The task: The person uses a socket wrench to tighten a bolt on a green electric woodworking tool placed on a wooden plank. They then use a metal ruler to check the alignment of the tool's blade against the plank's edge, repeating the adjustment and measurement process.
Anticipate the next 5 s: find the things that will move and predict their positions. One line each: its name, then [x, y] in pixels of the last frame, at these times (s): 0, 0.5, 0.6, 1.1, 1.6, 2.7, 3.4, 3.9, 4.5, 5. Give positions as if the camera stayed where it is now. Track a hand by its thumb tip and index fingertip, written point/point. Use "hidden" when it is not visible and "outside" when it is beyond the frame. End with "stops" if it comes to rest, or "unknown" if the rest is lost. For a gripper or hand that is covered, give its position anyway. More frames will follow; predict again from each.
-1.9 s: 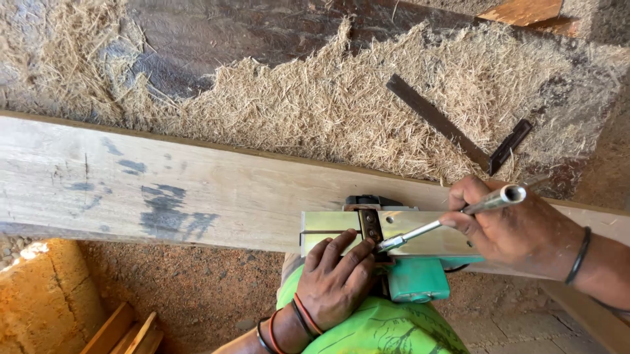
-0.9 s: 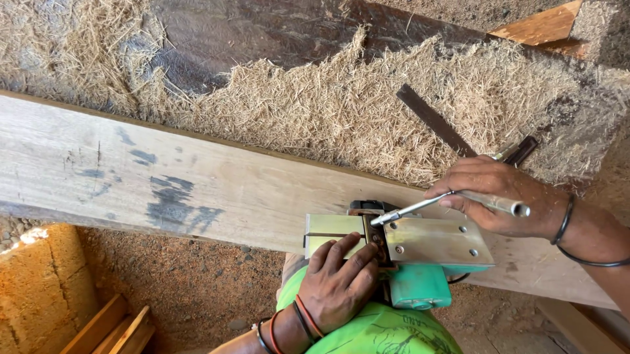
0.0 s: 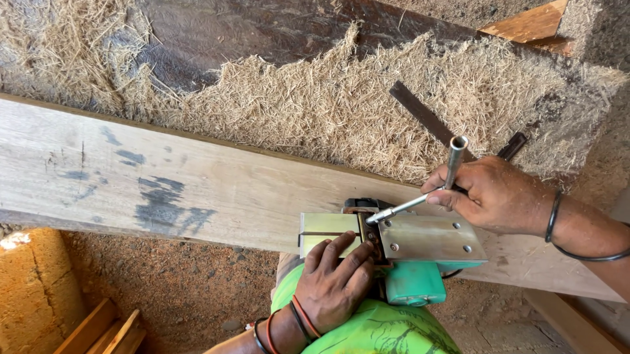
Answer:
three-way metal socket wrench: [447, 188] [449, 185] [457, 181] [455, 194] [449, 189] [448, 193] [445, 191] [446, 192] [475, 208] [458, 215]
right hand: [427, 201]/[423, 192] [434, 194]/[426, 189] [448, 192]/[439, 190] [451, 202]/[431, 197] [438, 202]/[423, 192] [415, 205]/[437, 202] [408, 201]/[424, 196] [407, 202]/[424, 194] [444, 227]/[455, 222] [428, 235]/[437, 224]

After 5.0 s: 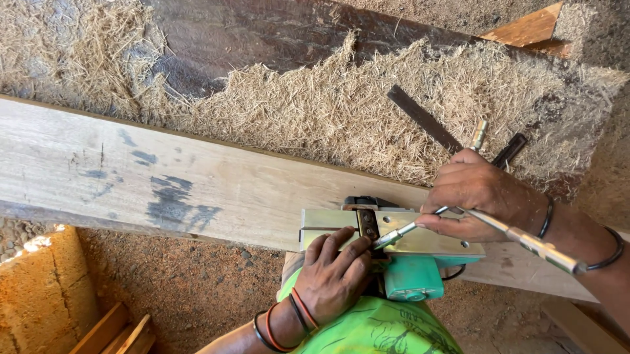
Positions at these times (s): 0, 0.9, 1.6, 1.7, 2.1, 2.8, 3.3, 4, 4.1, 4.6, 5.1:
three-way metal socket wrench: [453, 207] [456, 209] [471, 211] [471, 209] [476, 200] [454, 180] [439, 178] [450, 181] [451, 180] [597, 183] [529, 241]
right hand: [423, 227]/[432, 217] [445, 221]/[444, 204] [452, 205]/[462, 198] [452, 205]/[461, 189] [455, 214]/[456, 209] [442, 201]/[446, 187] [440, 194]/[443, 191] [428, 167]/[435, 179] [426, 169]/[433, 177] [558, 153]/[562, 179] [517, 228]/[534, 240]

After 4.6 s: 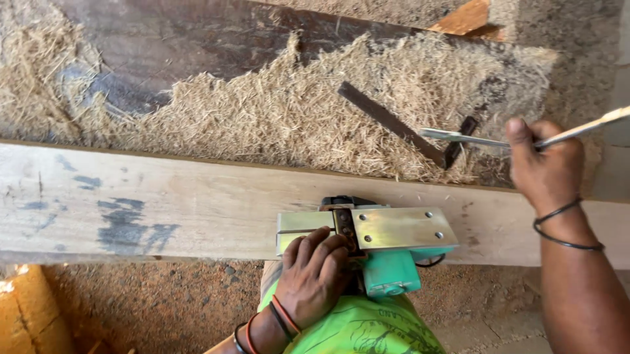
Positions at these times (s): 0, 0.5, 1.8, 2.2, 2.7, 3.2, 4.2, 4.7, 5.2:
three-way metal socket wrench: [537, 147] [500, 215] [490, 232] [490, 232] hidden hidden hidden hidden hidden
metal try square ruler: [400, 129] [400, 129] hidden [415, 130] [369, 181] [363, 189] stops
left hand: [343, 273]/[345, 247] [340, 270]/[346, 242] [348, 272]/[354, 244] [349, 270]/[343, 247] [347, 261]/[342, 238] stops
right hand: [511, 128]/[519, 152] [491, 206]/[509, 215] [497, 106]/[500, 113] [434, 167]/[433, 162] [388, 187]/[384, 175] [385, 193]/[381, 179] stops

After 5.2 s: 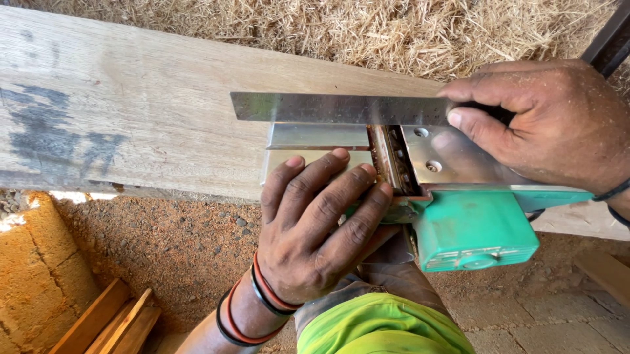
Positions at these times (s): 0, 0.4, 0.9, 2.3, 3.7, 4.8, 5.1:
right hand: [455, 119]/[450, 95] [454, 120]/[450, 96] [454, 118]/[449, 97] [451, 108]/[443, 90] stops

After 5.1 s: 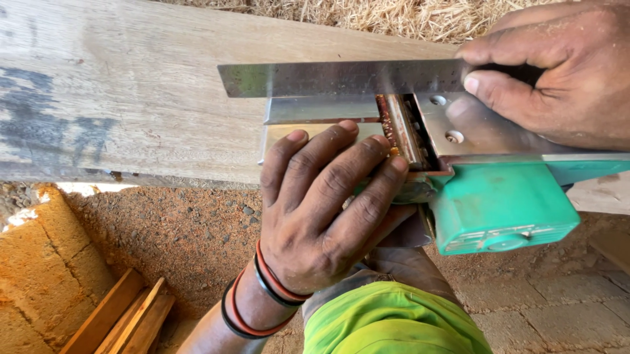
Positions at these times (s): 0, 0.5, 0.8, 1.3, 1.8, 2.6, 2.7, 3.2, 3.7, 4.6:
left hand: [397, 208]/[398, 159] [408, 199]/[405, 152] [407, 198]/[406, 153] [408, 202]/[402, 153] [407, 203]/[400, 158] [406, 202]/[397, 160] stops

